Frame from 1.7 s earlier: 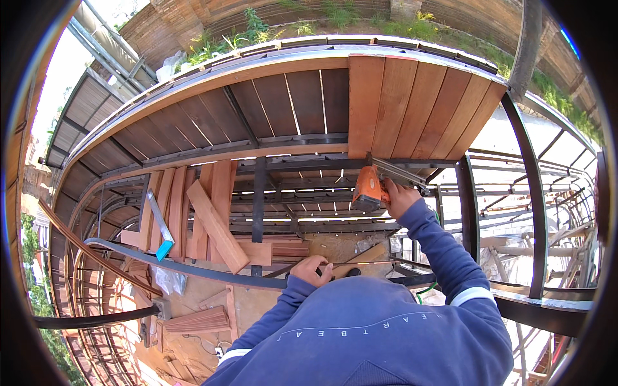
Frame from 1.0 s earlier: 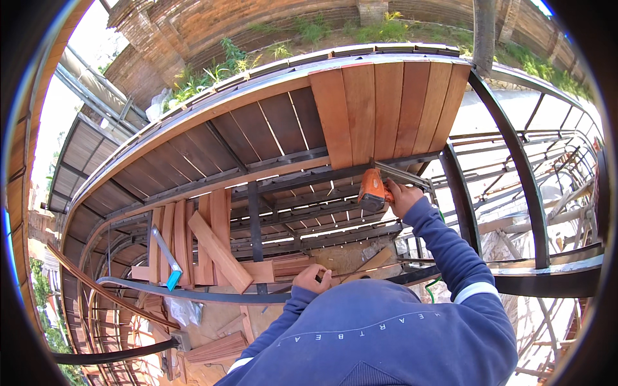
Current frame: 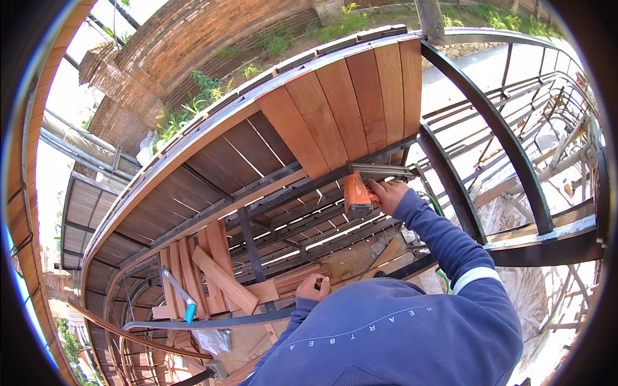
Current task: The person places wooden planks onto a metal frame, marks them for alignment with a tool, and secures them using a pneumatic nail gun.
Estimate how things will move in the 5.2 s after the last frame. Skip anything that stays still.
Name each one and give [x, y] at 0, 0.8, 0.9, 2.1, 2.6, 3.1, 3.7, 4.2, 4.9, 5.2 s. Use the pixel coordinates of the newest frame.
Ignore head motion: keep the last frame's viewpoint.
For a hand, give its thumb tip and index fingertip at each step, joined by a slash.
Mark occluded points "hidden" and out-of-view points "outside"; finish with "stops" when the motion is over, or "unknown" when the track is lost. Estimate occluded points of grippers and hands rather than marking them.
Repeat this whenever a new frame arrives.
orange pneumatic nail gun: [359, 192] [374, 184] [373, 184] [389, 172] [401, 166] [394, 171] [394, 171] [428, 156] [425, 161] [426, 162]
right hand: [378, 199]/[373, 179] [390, 190]/[388, 171] [391, 190]/[387, 172] [402, 182]/[404, 167] [410, 179]/[413, 161] [405, 183]/[407, 165] [406, 182]/[407, 168] [412, 169]/[413, 165] stops

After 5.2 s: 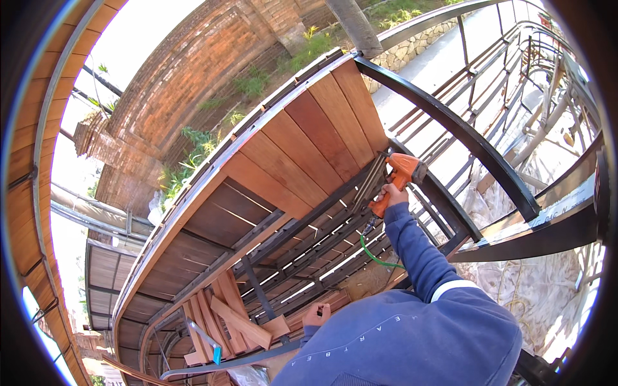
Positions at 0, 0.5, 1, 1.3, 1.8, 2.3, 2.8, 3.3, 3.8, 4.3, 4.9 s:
orange pneumatic nail gun: [401, 174] [405, 187] [386, 242] [392, 241] [394, 248] [398, 244] [396, 251] [414, 257] [361, 295] [357, 302] [377, 281]
try square with teal handle: [208, 339] [208, 339] [208, 339] [208, 339] [208, 339] [208, 339] [206, 339] [213, 332] [192, 329] [198, 316] [207, 329]
left hand: [327, 305]/[325, 307] [328, 303]/[326, 304] [328, 303]/[327, 304] [326, 304]/[325, 304] [322, 309]/[322, 308] [302, 337]/[310, 336] [224, 352]/[219, 351] [230, 351]/[221, 349] [224, 338]/[214, 334] [231, 322]/[226, 322] [245, 332]/[241, 328]
right hand: [386, 184]/[387, 184] [405, 219]/[404, 201] [404, 259]/[398, 233] [406, 254]/[402, 228] [412, 260]/[401, 242] [414, 251]/[415, 232] [411, 257]/[414, 237] [376, 282]/[380, 271] [373, 289]/[374, 281] [374, 288]/[377, 283] [391, 265]/[395, 257]

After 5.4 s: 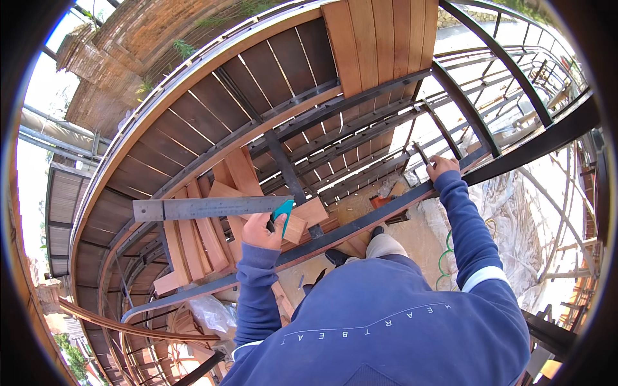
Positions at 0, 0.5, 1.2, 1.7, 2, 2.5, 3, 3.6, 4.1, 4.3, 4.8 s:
orange pneumatic nail gun: [382, 201] [409, 182] [397, 182] [412, 170] [423, 159] [398, 182] [403, 180] [410, 168] [392, 187] [399, 180] [415, 162]
try square with teal handle: [224, 207] [300, 76] [314, 80] [314, 74] [316, 72] [321, 75] [320, 73] stops
left hand: [285, 213]/[277, 205] [321, 114]/[311, 112] [327, 111]/[320, 108] [325, 109]/[321, 106] stops

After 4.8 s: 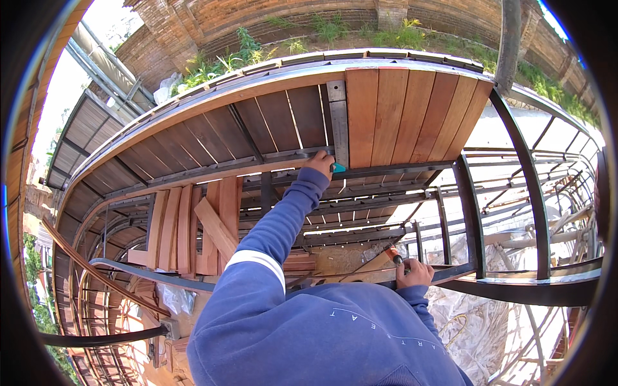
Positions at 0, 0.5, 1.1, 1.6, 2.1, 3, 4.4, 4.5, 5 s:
orange pneumatic nail gun: [394, 255] [361, 270] [387, 257] [383, 265] [363, 267] [378, 266] [370, 269] [361, 271] [361, 265]
try square with teal handle: [340, 127] [340, 128] [340, 128] [339, 127] [339, 128] [341, 127] [320, 129] [309, 139] [204, 216]
left hand: [331, 167]/[332, 163] [332, 167]/[332, 163] [331, 168]/[332, 163] [332, 167]/[332, 163] [332, 167]/[332, 163] [333, 166]/[333, 162] [323, 174]/[321, 169] [318, 187]/[315, 182] [235, 248]/[230, 243]

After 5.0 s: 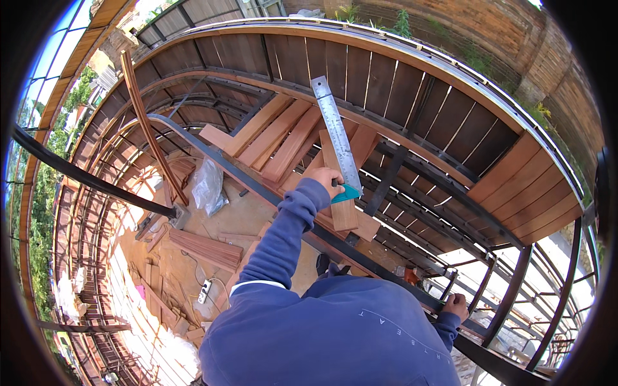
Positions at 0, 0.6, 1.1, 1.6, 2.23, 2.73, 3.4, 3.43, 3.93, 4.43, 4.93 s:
orange pneumatic nail gun: [412, 276] [406, 272] [400, 268] [431, 278] [422, 283] [435, 279] [436, 281] [437, 281] [438, 282] [441, 286] [424, 283]
try square with teal handle: [339, 143] [281, 147] stops
light brown wooden plank: [340, 198] [340, 198] [339, 179] [398, 151] [496, 156] [495, 155] [476, 243] [475, 246] [485, 226] [492, 149] [492, 154]
left hand: [342, 190]/[340, 183] [279, 164]/[278, 158] [335, 158]/[325, 156] [383, 132]/[381, 128] [481, 147]/[481, 140] [482, 145]/[479, 138] [454, 252]/[471, 257] [453, 254]/[470, 258] [478, 237]/[479, 229] [477, 148]/[476, 141] [478, 153]/[476, 146]
right hand: [453, 297]/[454, 298] [458, 297]/[460, 299] [419, 279]/[425, 276] [418, 285]/[424, 282] [416, 286]/[422, 287] [416, 285]/[421, 288] [481, 272]/[471, 258] [477, 273]/[470, 258] [460, 272]/[474, 258] [428, 292]/[442, 281] [429, 288]/[439, 281]

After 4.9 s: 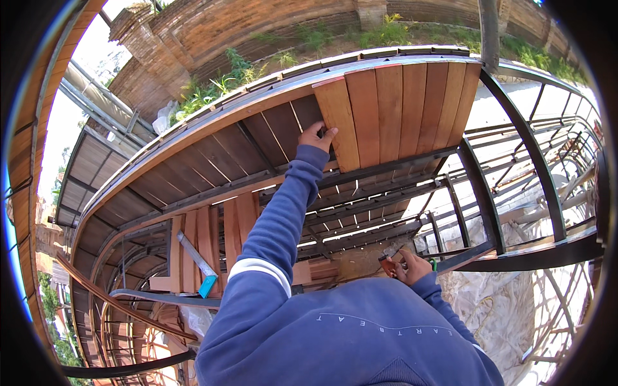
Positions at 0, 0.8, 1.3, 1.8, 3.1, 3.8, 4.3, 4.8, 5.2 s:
orange pneumatic nail gun: [390, 264] [404, 250] [392, 263] [392, 252] [390, 254] [396, 253] [388, 258] [402, 251] [398, 255]
left hand: [334, 130]/[330, 126] [334, 128]/[326, 124] [330, 116]/[323, 112] [333, 124]/[328, 117] [333, 118]/[327, 113] [338, 124]/[334, 121] [337, 123]/[334, 120] [337, 124]/[332, 121] [338, 124]/[324, 124]

